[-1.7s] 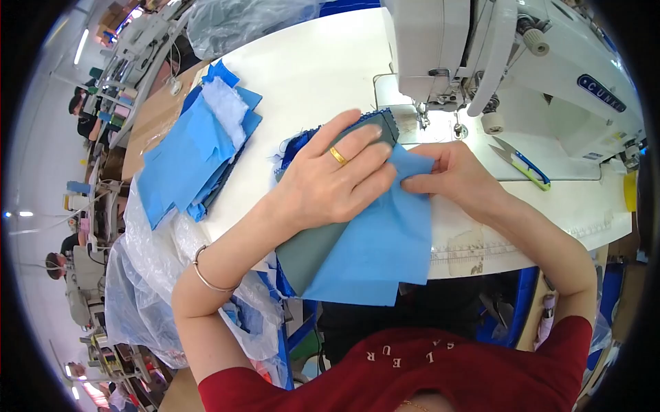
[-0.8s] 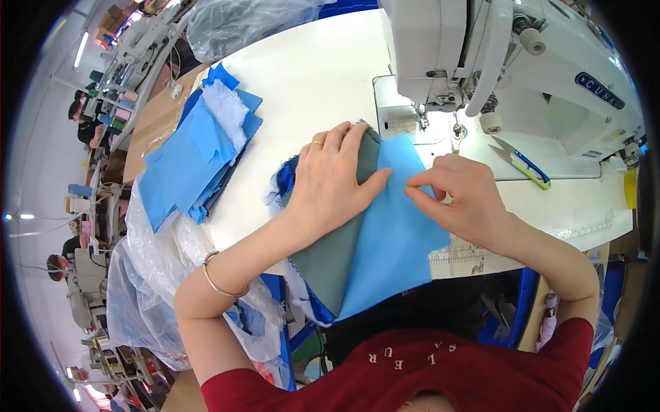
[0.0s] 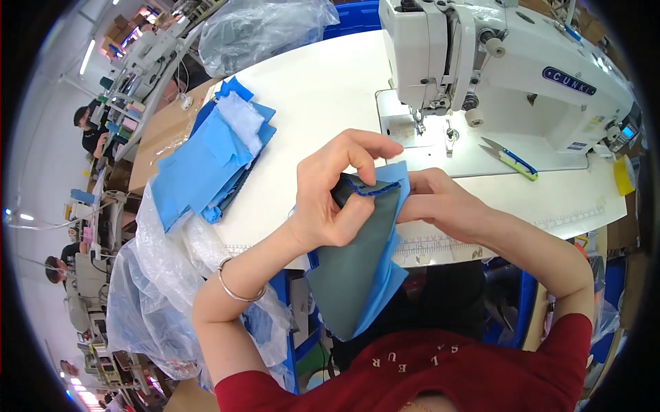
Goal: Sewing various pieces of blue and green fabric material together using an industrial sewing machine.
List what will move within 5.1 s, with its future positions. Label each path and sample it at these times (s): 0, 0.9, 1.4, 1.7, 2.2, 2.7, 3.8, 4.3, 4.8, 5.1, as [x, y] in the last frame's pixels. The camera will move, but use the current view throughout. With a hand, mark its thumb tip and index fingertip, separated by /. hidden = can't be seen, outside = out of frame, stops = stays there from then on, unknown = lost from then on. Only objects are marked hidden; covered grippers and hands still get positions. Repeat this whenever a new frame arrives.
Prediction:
green and blue fabric pouch with mesh lining: [356, 257] [358, 250] [358, 240] [357, 226] [360, 211] [365, 209] [376, 207] [377, 208] [377, 201] [374, 201]
left hand: [359, 189]/[366, 177] [394, 173]/[384, 172] [393, 183]/[384, 173] [402, 167]/[396, 152] [406, 156]/[397, 143] [403, 149]/[394, 145] [409, 135]/[403, 130] [409, 137]/[405, 127] [409, 129]/[407, 116] [408, 129]/[404, 117]
right hand: [387, 206]/[378, 212] [405, 185]/[394, 154] [411, 183]/[399, 144] [420, 168]/[417, 127] [420, 191]/[418, 174] [424, 193]/[417, 171] [427, 181]/[423, 161] [427, 183]/[426, 163] [430, 181]/[427, 156] [429, 182]/[427, 156]

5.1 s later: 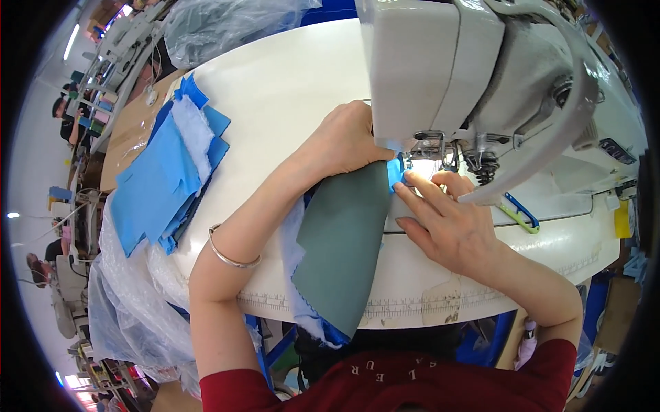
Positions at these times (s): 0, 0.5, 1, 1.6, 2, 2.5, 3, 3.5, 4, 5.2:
green and blue fabric pouch with mesh lining: [340, 245] [343, 235] [353, 234] [328, 213] [325, 227] [325, 293] [331, 286] [329, 293] [332, 295] [339, 302]
left hand: [390, 156]/[386, 136] [391, 135]/[383, 121] [393, 141]/[389, 130] [329, 91]/[327, 86] [303, 170]/[331, 133] [353, 228]/[345, 214] [361, 225]/[356, 212] [364, 235]/[358, 217] [375, 232]/[386, 217] [380, 246]/[381, 234]
right hand: [408, 224]/[410, 195] [409, 221]/[406, 192] [417, 213]/[410, 185] [417, 213]/[409, 184] [421, 206]/[411, 178] [418, 264]/[370, 261] [442, 249]/[402, 231] [419, 274]/[400, 258] [413, 229]/[412, 227] [422, 232]/[418, 230]

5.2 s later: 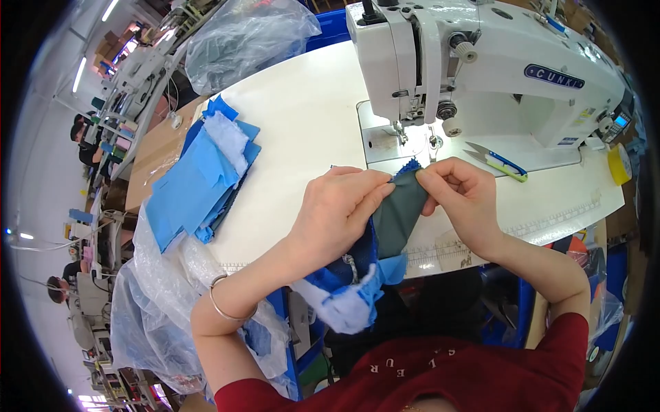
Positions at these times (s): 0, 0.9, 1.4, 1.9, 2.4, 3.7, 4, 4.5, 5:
green and blue fabric pouch with mesh lining: [363, 247] [352, 220] [350, 207] [349, 207] [350, 202] [346, 176] [346, 167] [341, 159] [350, 163]
left hand: [389, 191]/[388, 183] [386, 170]/[385, 164] [389, 161]/[389, 157] [386, 164]/[388, 157] [383, 157]/[385, 149] [372, 134]/[375, 121] [372, 128]/[374, 114] [371, 121]/[376, 106] [378, 120]/[385, 116]
right hand: [420, 178]/[418, 181] [410, 180]/[412, 186] [418, 194]/[412, 180] [415, 198]/[411, 177] [414, 190]/[411, 166] [422, 183]/[409, 162] [421, 178]/[409, 156] stops

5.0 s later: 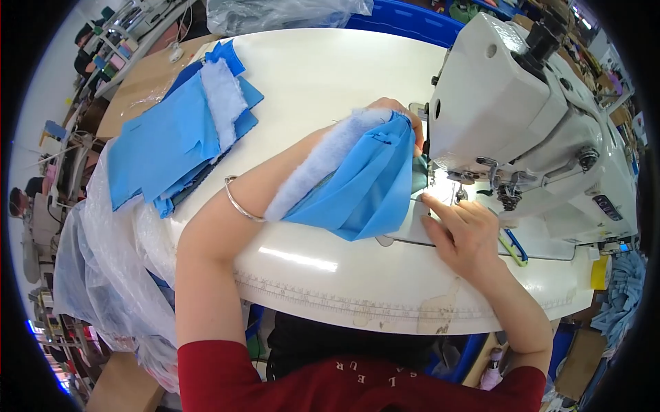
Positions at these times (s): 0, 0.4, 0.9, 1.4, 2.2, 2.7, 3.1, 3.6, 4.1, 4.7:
green and blue fabric pouch with mesh lining: [356, 175] [324, 174] [340, 174] [312, 212] [361, 90] [269, 182] [303, 213] [309, 242] [345, 246] [310, 226]
left hand: [415, 148]/[421, 144] [367, 107]/[369, 102] [251, 228]/[287, 205] [196, 219]/[222, 191] [352, 141]/[344, 122] [192, 122]/[238, 118] [253, 150]/[274, 155] [288, 233]/[282, 151] [332, 238]/[320, 223] [251, 184]/[267, 183]
right hand: [428, 222]/[425, 196] [431, 219]/[427, 194] [431, 212]/[428, 194] [434, 210]/[430, 193] [390, 228]/[383, 213] [372, 232]/[383, 167] [375, 244]/[378, 237] [367, 257]/[375, 281] [387, 227]/[363, 233] [385, 217]/[392, 159]

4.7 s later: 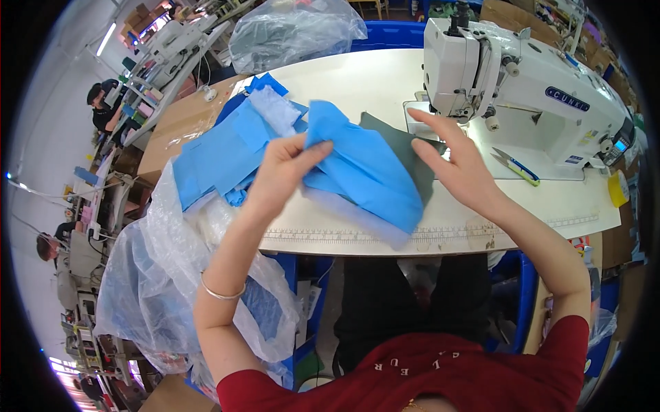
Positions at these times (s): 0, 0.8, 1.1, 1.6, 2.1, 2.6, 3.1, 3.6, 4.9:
green and blue fabric pouch with mesh lining: [369, 177] [382, 206] [390, 198] [397, 193] [399, 197] [401, 194] [399, 195] [398, 196] [405, 193]
left hand: [329, 143]/[336, 147] [422, 154]/[408, 157] [426, 154]/[420, 150] [424, 154]/[412, 160] [428, 155]/[421, 151] [422, 153]/[421, 144] [429, 153]/[418, 148] [426, 153]/[419, 149] [431, 142]/[424, 140]
right hand: [417, 148]/[412, 117] [435, 193]/[434, 172] [443, 198]/[439, 186] [450, 181]/[449, 167] [448, 183]/[449, 170] [447, 181]/[447, 165] [450, 185]/[445, 167] [449, 184]/[443, 166] [450, 177]/[448, 157]

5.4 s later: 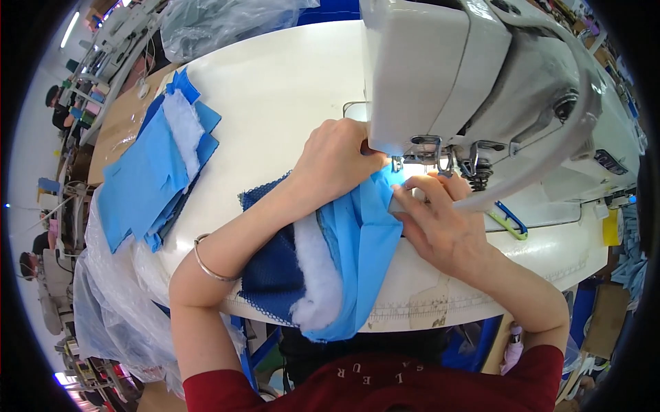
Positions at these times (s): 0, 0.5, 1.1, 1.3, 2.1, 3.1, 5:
green and blue fabric pouch with mesh lining: [328, 249] [326, 240] [332, 235] [331, 231] [292, 203] [332, 80] hidden
left hand: [379, 155]/[368, 147] [377, 150]/[372, 136] [381, 141]/[370, 139] [379, 141]/[371, 140] [259, 170]/[255, 146] [277, 164]/[270, 132] unknown
right hand: [408, 219]/[399, 192] [412, 214]/[397, 190] [407, 210]/[397, 187] [408, 209]/[398, 186] [408, 203]/[401, 184] [414, 195]/[409, 179] [366, 165]/[375, 163]

